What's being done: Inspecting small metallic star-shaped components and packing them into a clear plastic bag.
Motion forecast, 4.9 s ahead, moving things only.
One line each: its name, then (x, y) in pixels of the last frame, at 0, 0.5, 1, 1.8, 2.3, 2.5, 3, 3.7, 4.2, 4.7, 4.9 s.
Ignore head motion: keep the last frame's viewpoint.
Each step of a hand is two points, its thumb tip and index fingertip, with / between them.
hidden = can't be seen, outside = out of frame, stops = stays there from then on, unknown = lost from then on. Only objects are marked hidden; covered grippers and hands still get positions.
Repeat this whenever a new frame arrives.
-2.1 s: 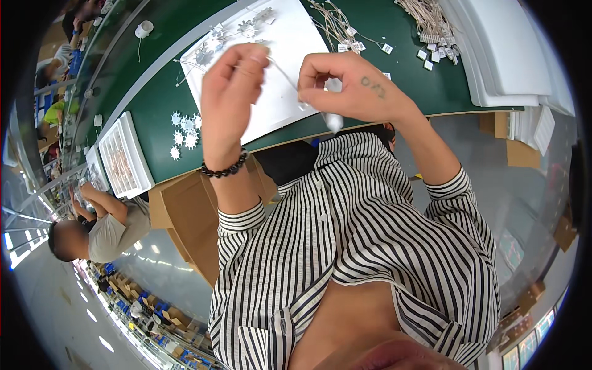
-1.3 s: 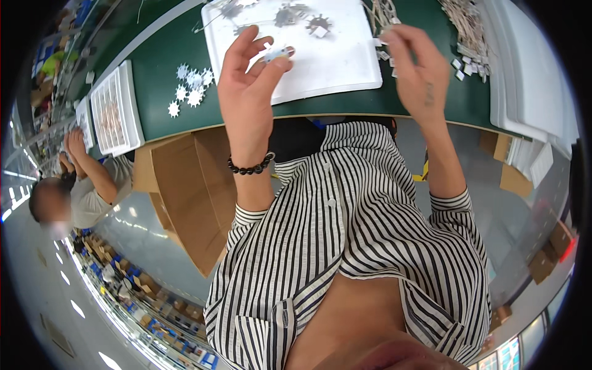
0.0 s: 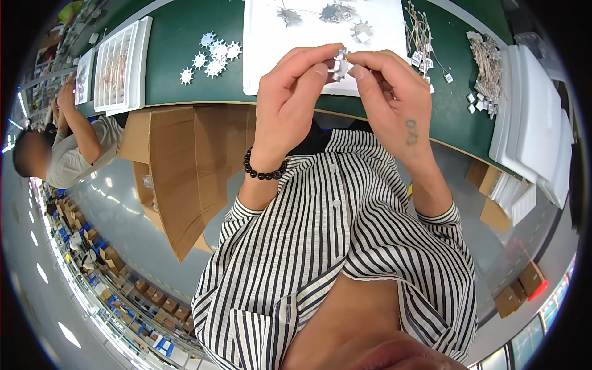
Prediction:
metal star-shaped plate: (340, 65) (358, 59) (381, 48) (392, 36) (392, 36) (392, 36) (392, 36) hidden hidden hidden hidden
metal star-shaped plate: hidden hidden hidden (202, 39) (201, 44) (207, 35) (346, 11) (346, 8) (329, 14) (302, 1) (287, 13)
thin wire with white connector: (337, 68) (354, 58) (349, 23) (396, 34) (396, 34) (396, 34) (396, 34) hidden hidden hidden hidden
thin wire with white connector: hidden hidden hidden hidden (425, 47) (453, 61) (441, 8) (365, 9) (344, 17) outside (302, 11)
left hand: (334, 73)/(342, 53) (342, 63)/(342, 49) (305, 11)/(302, 5) (209, 38)/(196, 35) (195, 45)/(188, 38) (204, 37)/(198, 28) (337, 20)/(327, 10) (352, 20)/(335, 4) (329, 30)/(316, 12) (305, 19)/(292, 6) (292, 23)/(279, 13)
right hand: (357, 70)/(351, 59) (354, 77)/(349, 56) (365, 55)/(364, 51) (437, 55)/(439, 48) (428, 42)/(429, 40) (459, 37)/(452, 35) (440, 7)/(432, 1) (376, 21)/(375, 12) (353, 27)/(351, 22) (327, 14)/(325, 10) (313, 19)/(310, 14)

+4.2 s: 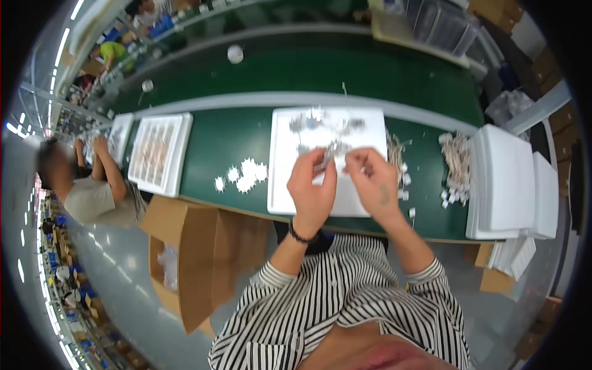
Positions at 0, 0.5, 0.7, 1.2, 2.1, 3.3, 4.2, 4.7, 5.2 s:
metal star-shaped plate: (333, 151) (315, 141) (305, 150) (288, 153) (305, 143) hidden hidden (279, 142) (279, 142)
thin wire with white connector: (343, 154) (323, 143) (311, 153) (291, 162) (304, 150) (292, 139) (266, 144) (253, 147) (253, 147)
thin wire with white connector: hidden hidden hidden hidden hidden hidden hidden (329, 163) (289, 153)
left hand: (333, 164)/(324, 150) (317, 156)/(308, 144) (308, 159)/(299, 149) (292, 166)/(283, 153) (295, 147)/(288, 135) (297, 133)/(297, 124) (239, 175)/(232, 166) (260, 169)/(247, 158) (250, 161)/(245, 152)
right hand: (349, 162)/(348, 158) (332, 154)/(330, 149) (322, 158)/(320, 153) (309, 163)/(308, 156) (327, 134)/(326, 131) (318, 145)/(317, 138) (323, 134)/(320, 128) (325, 137)/(323, 135) (292, 154)/(294, 151)

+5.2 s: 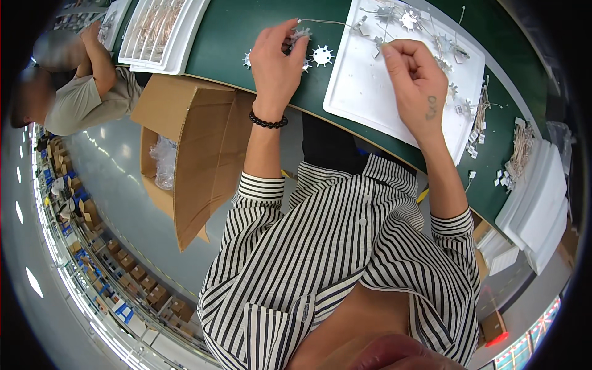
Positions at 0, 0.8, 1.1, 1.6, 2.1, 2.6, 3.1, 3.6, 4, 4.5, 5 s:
metal star-shaped plate: (300, 37) (317, 57) (318, 55) (335, 62) (382, 48) hidden hidden hidden hidden hidden hidden
metal star-shaped plate: hidden (298, 72) (300, 74) (297, 78) (337, 42) (353, 23) (354, 53) (354, 78) (345, 72) stops
thin wire with white connector: (380, 50) (340, 63) (336, 66) (337, 61) (372, 35) (401, 39) (413, 71) hidden hidden hidden hidden
thin wire with white connector: hidden hidden hidden hidden (415, 121) (415, 121) (415, 121) (417, 97) (358, 82) (350, 75) (353, 79)
left hand: (305, 42)/(300, 29) (321, 67)/(314, 51) (320, 68)/(312, 52) (324, 70)/(327, 52) (370, 38)/(371, 24) (398, 34)/(391, 24) (410, 99)/(405, 93) (367, 79)/(360, 45) (334, 72)/(318, 40) (334, 80)/(312, 56) (343, 86)/(326, 68)
right hand: (386, 53)/(386, 51) (350, 74)/(354, 73) (349, 77)/(353, 77) (348, 69)/(350, 68) (393, 69)/(394, 48) (411, 58)/(408, 48) (437, 42)/(423, 30) (418, 66)/(407, 56) (363, 91)/(361, 92) (354, 85)/(356, 90) (357, 91)/(360, 98)

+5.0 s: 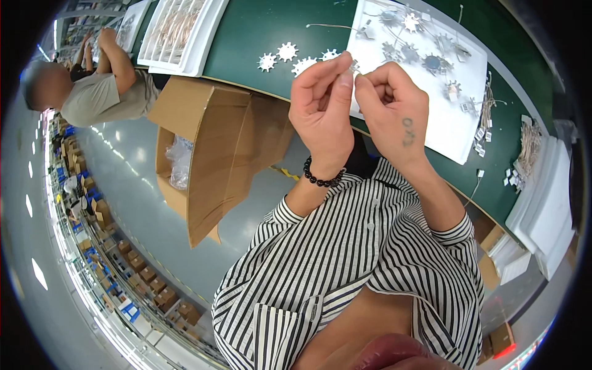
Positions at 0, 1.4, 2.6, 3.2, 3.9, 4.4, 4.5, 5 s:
metal star-shaped plate: (354, 68) (396, 87) (376, 55) stops
metal star-shaped plate: hidden hidden (300, 54) (319, 64) (366, 67) (397, 90) (392, 91) (410, 88)
thin wire with white connector: (357, 73) (372, 58) (346, 45) stops
thin wire with white connector: (477, 183) (477, 183) (465, 188) (458, 178) (392, 97) (399, 97) (395, 96) (414, 87)
left hand: (349, 81)/(332, 64) (362, 50)/(357, 26) (323, 65)/(313, 45) (323, 69)/(304, 54) (370, 84)/(360, 56) (390, 103)/(389, 80) (388, 103)/(390, 84) (413, 94)/(418, 79)
right hand: (363, 86)/(366, 93) (386, 84)/(386, 65) (475, 192)/(473, 178) (458, 171)/(455, 168) (406, 125)/(407, 131) (398, 113)/(397, 115) (397, 115)/(395, 111) (419, 110)/(424, 94)

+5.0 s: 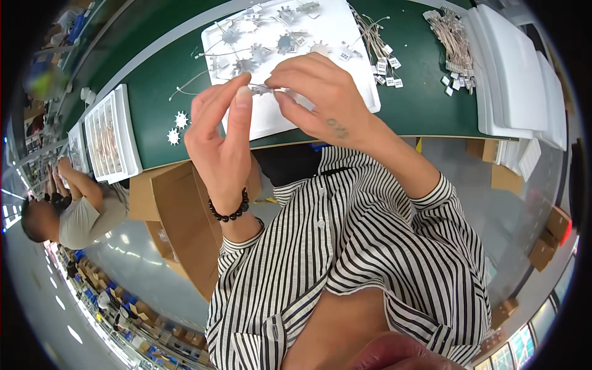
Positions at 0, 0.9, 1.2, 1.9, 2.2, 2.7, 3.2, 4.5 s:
metal star-shaped plate: (174, 136) (174, 136) (174, 136) (172, 132) (175, 143) (187, 139) (195, 139) (233, 126)
bunch of wires with white connectors: (377, 48) (377, 48) (378, 47) (379, 45) (393, 41) (410, 27) (389, 22) (393, 21)
left hand: (255, 99)/(253, 81) (210, 124)/(196, 112) (193, 137)/(175, 136) (181, 116)/(173, 116) (172, 146)/(169, 146) (180, 144)/(177, 143) (188, 143)/(183, 141) (222, 129)/(213, 120)
right hand: (282, 101)/(273, 85) (363, 27)/(363, 32) (338, 15)/(338, 11) (378, 48)/(387, 34) (393, 27)/(394, 26) (427, 6)/(414, 2) outside (376, 38)/(384, 37)

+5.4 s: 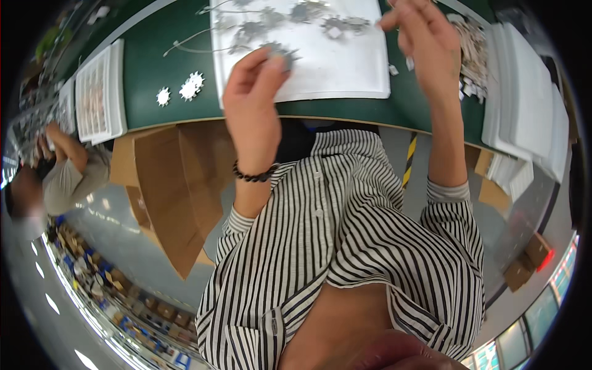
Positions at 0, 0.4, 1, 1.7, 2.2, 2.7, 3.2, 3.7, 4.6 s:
metal star-shaped plate: (281, 57) (298, 48) (290, 59) (290, 70) (282, 78) (290, 77) (281, 85) (301, 77) hidden
thin wire with white connector: (387, 18) (313, 49) (292, 68) (290, 76) (282, 81) (288, 80) (280, 88) (275, 68) hidden
thin wire with white connector: (392, 68) (392, 68) (392, 68) (392, 68) (392, 68) (392, 68) (392, 68) (392, 68) (401, 56)
left hand: (271, 63)/(263, 50) (295, 62)/(284, 44) (290, 78)/(282, 53) (287, 87)/(283, 64) (280, 92)/(281, 71) (274, 95)/(278, 75) (270, 91)/(273, 77) (250, 69)/(251, 55) (199, 89)/(181, 84)
right hand: (398, 16)/(393, 17) (320, 62)/(316, 73) (306, 77)/(315, 83) (307, 86)/(318, 93) (300, 92)/(310, 97) (291, 92)/(297, 96) (297, 93)/(301, 93) (298, 88)/(286, 58) (407, 65)/(413, 64)

